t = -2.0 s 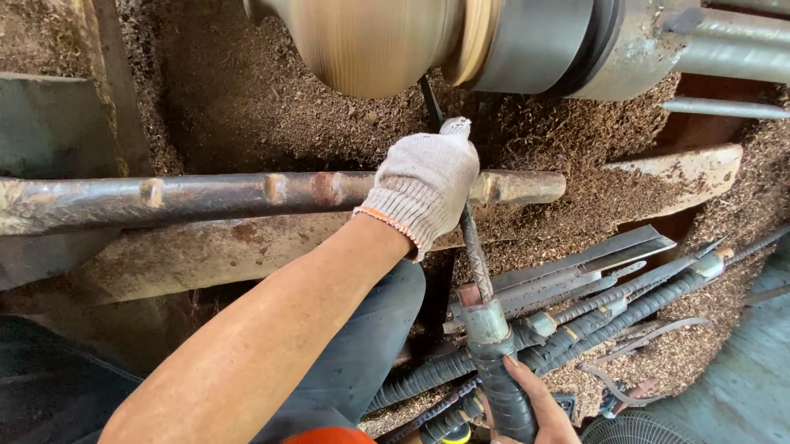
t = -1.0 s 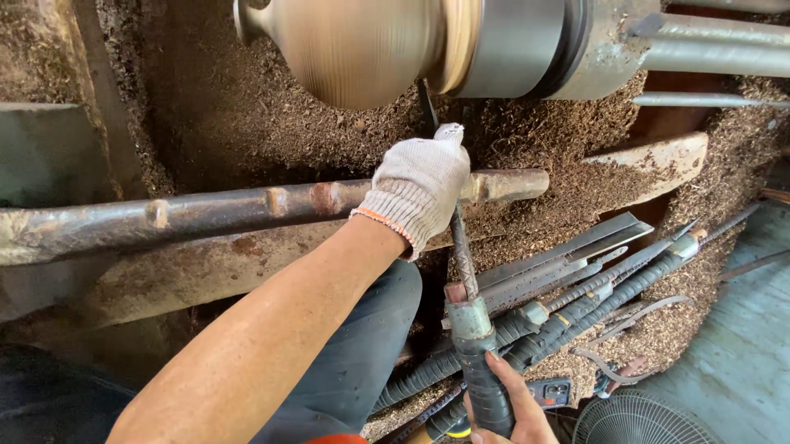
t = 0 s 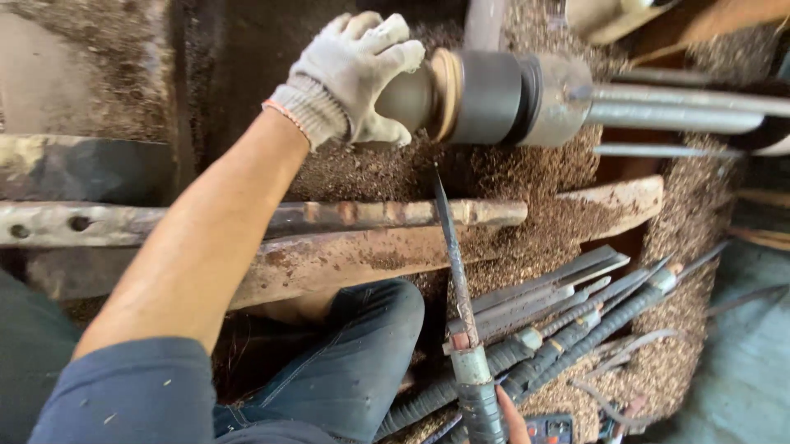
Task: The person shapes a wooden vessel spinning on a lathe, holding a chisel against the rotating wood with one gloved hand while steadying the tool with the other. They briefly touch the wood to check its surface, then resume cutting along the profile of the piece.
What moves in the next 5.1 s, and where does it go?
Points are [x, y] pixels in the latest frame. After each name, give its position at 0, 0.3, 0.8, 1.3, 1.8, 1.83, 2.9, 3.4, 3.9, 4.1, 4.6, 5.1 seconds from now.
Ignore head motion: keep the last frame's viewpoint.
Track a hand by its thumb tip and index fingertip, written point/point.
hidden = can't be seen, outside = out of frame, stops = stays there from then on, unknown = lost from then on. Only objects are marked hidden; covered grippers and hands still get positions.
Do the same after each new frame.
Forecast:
long chisel with black-wrapped handle: [472, 355] [475, 339] [491, 315] [477, 303] [464, 318] [464, 319] [474, 335] [417, 345] [347, 357] [314, 363] [298, 349] [316, 368]
metal tool rest bar with holes: [281, 220] [281, 220] [281, 220] [255, 194] [251, 184] [247, 182] [258, 228] [265, 215] [296, 207] [243, 220] stops
left hand: [399, 137]/[411, 48] [371, 139]/[358, 22] [281, 190]/[237, 127] [328, 241]/[297, 194] [322, 241]/[290, 203] [322, 240]/[288, 203] [384, 168]/[338, 145] [318, 213]/[324, 202] [279, 232]/[322, 182] [323, 219]/[376, 186] [328, 236]/[340, 219] [333, 237]/[338, 211]

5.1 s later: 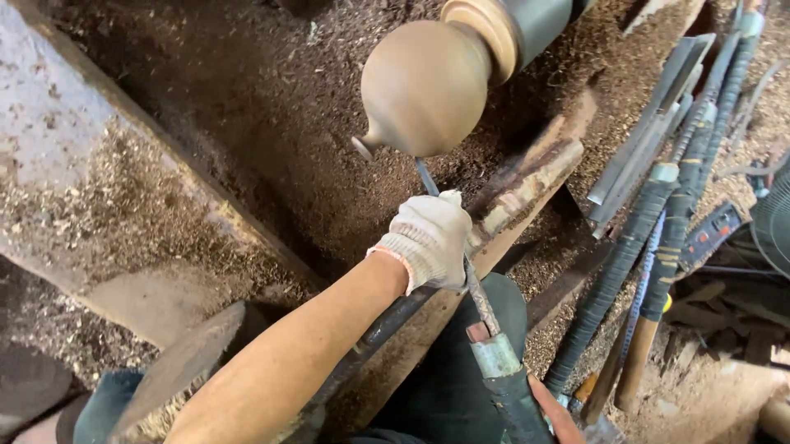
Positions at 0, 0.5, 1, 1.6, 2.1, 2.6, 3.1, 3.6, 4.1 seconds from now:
long chisel with black-wrapped handle: [495, 356] [503, 350] [503, 343] [510, 354] [495, 362] [490, 367] [509, 350] [508, 341] [502, 347]
left hand: [460, 271]/[442, 243] [452, 278]/[440, 249] [446, 275]/[444, 251] stops
right hand: [529, 422]/[531, 379] [540, 398]/[537, 362] [541, 351]/[521, 357] [559, 372]/[532, 387] outside/[539, 385] outside/[539, 397] [552, 412]/[560, 370] [546, 373]/[541, 350] [531, 403]/[553, 365]

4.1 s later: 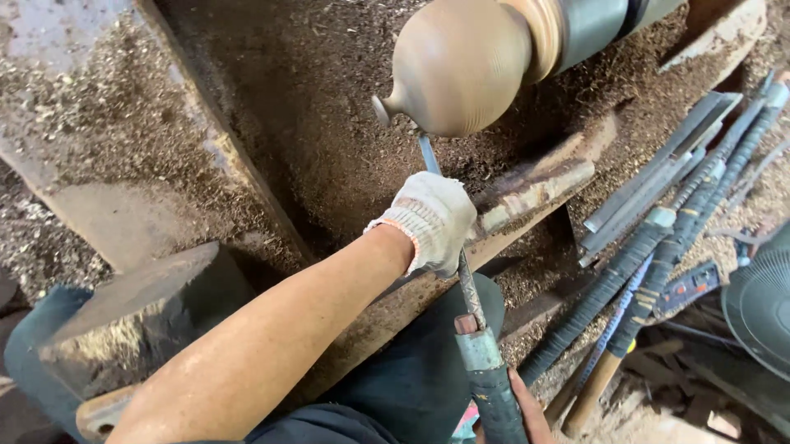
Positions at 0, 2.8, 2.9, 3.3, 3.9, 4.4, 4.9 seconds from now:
long chisel with black-wrapped handle: [478, 349] hidden [598, 263] [602, 238] [593, 219] [579, 232] [562, 245]
left hand: [439, 262]/[439, 237] [428, 236]/[414, 187] [444, 209]/[474, 156] [505, 143]/[511, 123] [502, 161]/[494, 145] [501, 160]/[493, 144] [498, 165]/[492, 145]

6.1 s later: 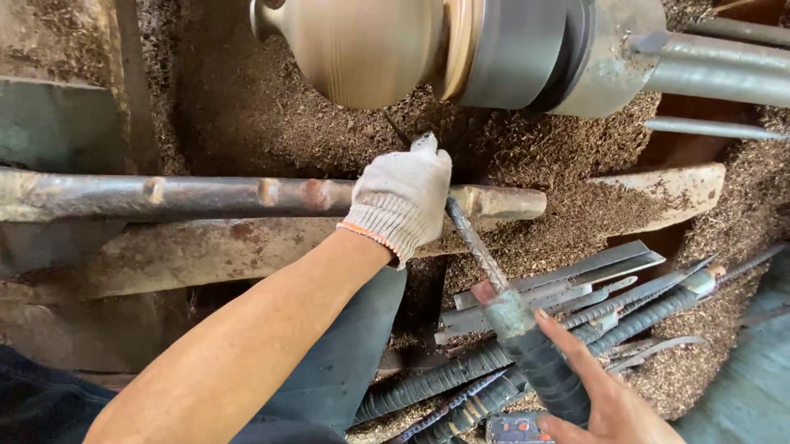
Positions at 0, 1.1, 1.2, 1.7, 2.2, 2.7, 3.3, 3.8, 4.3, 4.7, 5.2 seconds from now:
long chisel with black-wrapped handle: [507, 313] [476, 326] [473, 326] [460, 326] [477, 326] [500, 318] [475, 322] [465, 323] stops
left hand: [421, 205]/[429, 182] [430, 197]/[436, 176] [431, 194]/[437, 175] [433, 186]/[439, 169] [430, 187]/[436, 169] [428, 191]/[433, 172] [430, 179]/[436, 153] [434, 182]/[440, 154] [432, 195]/[437, 170] [437, 183]/[440, 152] [430, 207]/[443, 172]
right hand: [542, 419]/[545, 318] [481, 424]/[509, 338] [477, 423]/[505, 341] [457, 421]/[489, 340] [483, 426]/[508, 339] [527, 421]/[536, 322] [487, 420]/[510, 335] [467, 416]/[494, 337] [462, 419]/[494, 344] [462, 421]/[494, 341] [469, 428]/[495, 332]

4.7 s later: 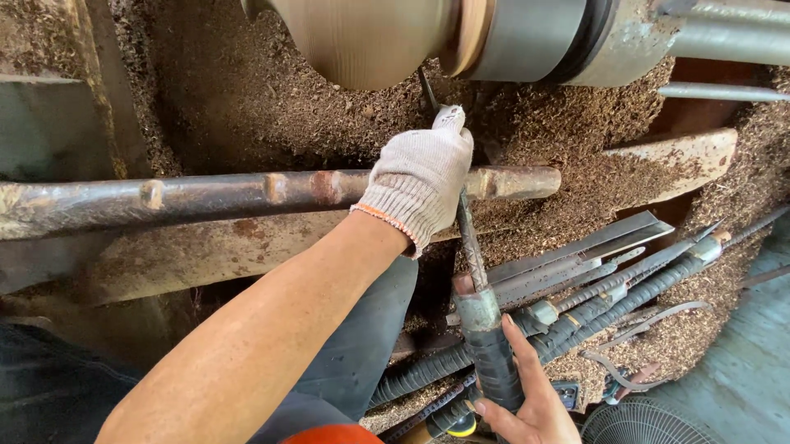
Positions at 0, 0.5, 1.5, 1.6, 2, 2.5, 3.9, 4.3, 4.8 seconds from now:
long chisel with black-wrapped handle: [478, 310] [478, 307] [467, 307] [466, 308] [464, 310] [473, 311] [562, 386] [656, 339] [628, 317]
left hand: [446, 167]/[448, 134] [440, 193]/[452, 155] [443, 197]/[455, 157] [442, 196]/[455, 158] [440, 195]/[455, 160] [446, 192]/[453, 161] [435, 25]/outside [458, 95]/[457, 1] [453, 96]/outside
right hand: [479, 402]/[506, 322] [488, 409]/[507, 314] [465, 408]/[494, 323] [462, 409]/[492, 325] [460, 409]/[490, 326] [472, 407]/[498, 321] outside/[583, 433] [634, 442]/[659, 406] [481, 419]/[512, 409]

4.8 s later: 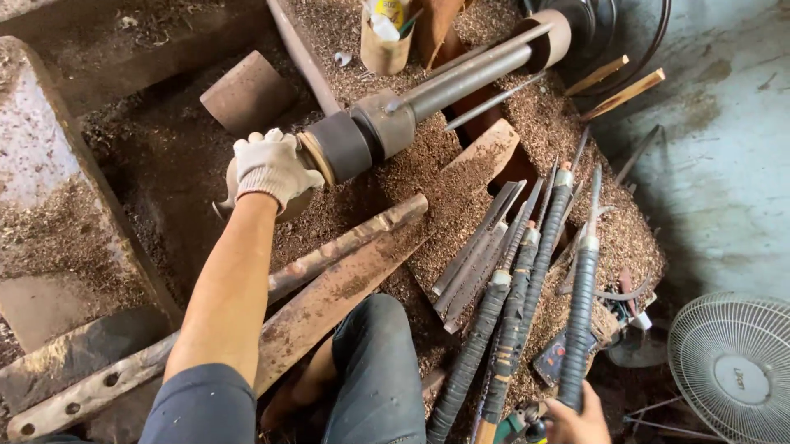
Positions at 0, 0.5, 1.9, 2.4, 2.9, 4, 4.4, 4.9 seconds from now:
long chisel with black-wrapped handle: [589, 244] [575, 230] stops
flat chisel with taped orange wooden handle: [530, 237] [533, 242] [510, 308] [434, 302] [420, 297] stops
metal tool rest bar with holes: [265, 291] [265, 291] [248, 278] stops
left hand: [325, 184]/[288, 153] [277, 240]/[241, 199] [336, 258]/[311, 239] [363, 230]/[376, 200] [367, 240]/[364, 228] stops
right hand: [554, 404]/[576, 380] [471, 395]/[501, 355] [549, 389]/[523, 353] [472, 356]/[456, 310] [456, 370]/[456, 310] [463, 384]/[465, 329] [458, 378]/[464, 324] [458, 374]/[460, 319]

